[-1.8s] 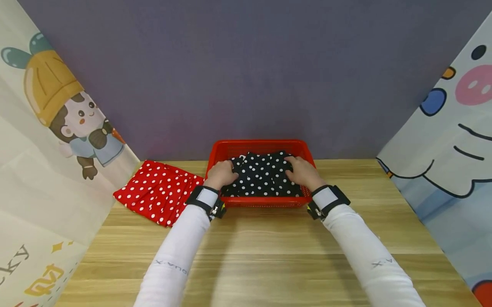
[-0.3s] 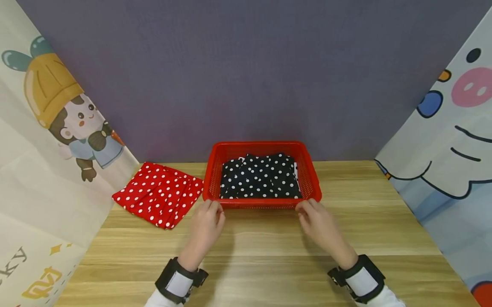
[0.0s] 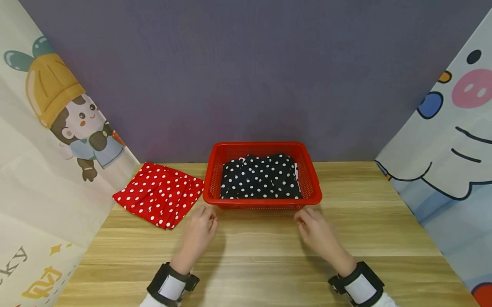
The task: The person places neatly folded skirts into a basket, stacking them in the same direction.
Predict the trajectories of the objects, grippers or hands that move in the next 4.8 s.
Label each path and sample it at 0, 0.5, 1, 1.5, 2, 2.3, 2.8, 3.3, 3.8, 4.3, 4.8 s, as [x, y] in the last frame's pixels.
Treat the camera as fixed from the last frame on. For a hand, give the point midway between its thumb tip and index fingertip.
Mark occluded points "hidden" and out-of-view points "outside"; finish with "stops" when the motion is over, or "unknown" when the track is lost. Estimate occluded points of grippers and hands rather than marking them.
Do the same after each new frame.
folded red skirt with white polka dots: [159, 194] [159, 194] [159, 194] [159, 194] [158, 193] [158, 194] [158, 201] [161, 211] [164, 223] [170, 234] [182, 241]
left hand: [215, 220] [200, 220] [189, 209] [175, 202] [170, 199] [170, 202] [172, 210] [173, 222] [174, 236] [179, 247] [193, 255]
right hand: [301, 224] [291, 231] [284, 238] [279, 242] [279, 242] [279, 243] [278, 245] [274, 246] [274, 247] [272, 248] [263, 251]

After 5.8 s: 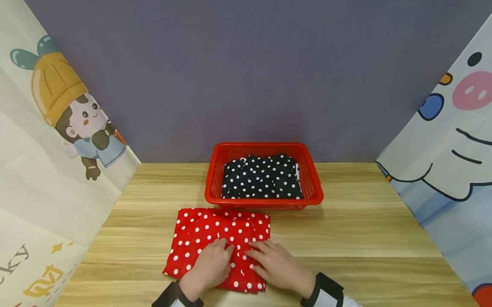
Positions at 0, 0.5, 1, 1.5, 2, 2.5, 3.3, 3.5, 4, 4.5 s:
folded red skirt with white polka dots: [220, 246] [230, 248] [244, 248] [255, 248] [264, 249] stops
left hand: [234, 262] [241, 257] [222, 250] [227, 256] [237, 258] [235, 247] [226, 239] [226, 241] [227, 240] [231, 243]
right hand: [250, 264] [260, 265] [274, 264] [287, 262] [295, 260] [297, 249] [304, 236] stops

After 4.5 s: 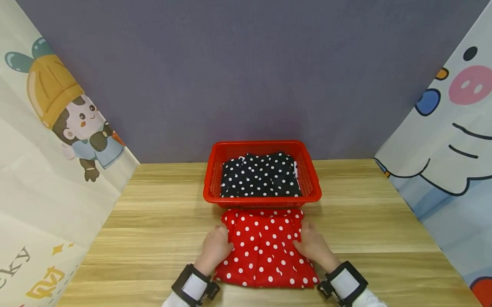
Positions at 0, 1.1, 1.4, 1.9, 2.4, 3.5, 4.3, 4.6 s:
folded red skirt with white polka dots: [264, 246] [264, 250] [264, 251] [265, 241] [267, 221] [264, 188] [263, 168] [262, 165]
left hand: [230, 241] [228, 244] [226, 248] [225, 236] [228, 218] [228, 180] [230, 160] [230, 160]
right hand: [301, 236] [302, 238] [304, 241] [306, 235] [309, 216] [302, 175] [299, 152] [295, 151]

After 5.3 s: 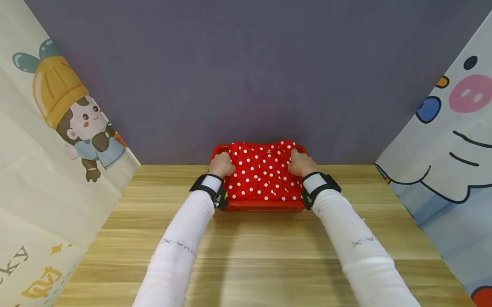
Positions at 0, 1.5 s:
left hand: [233, 167] [236, 178]
right hand: [294, 160] [289, 175]

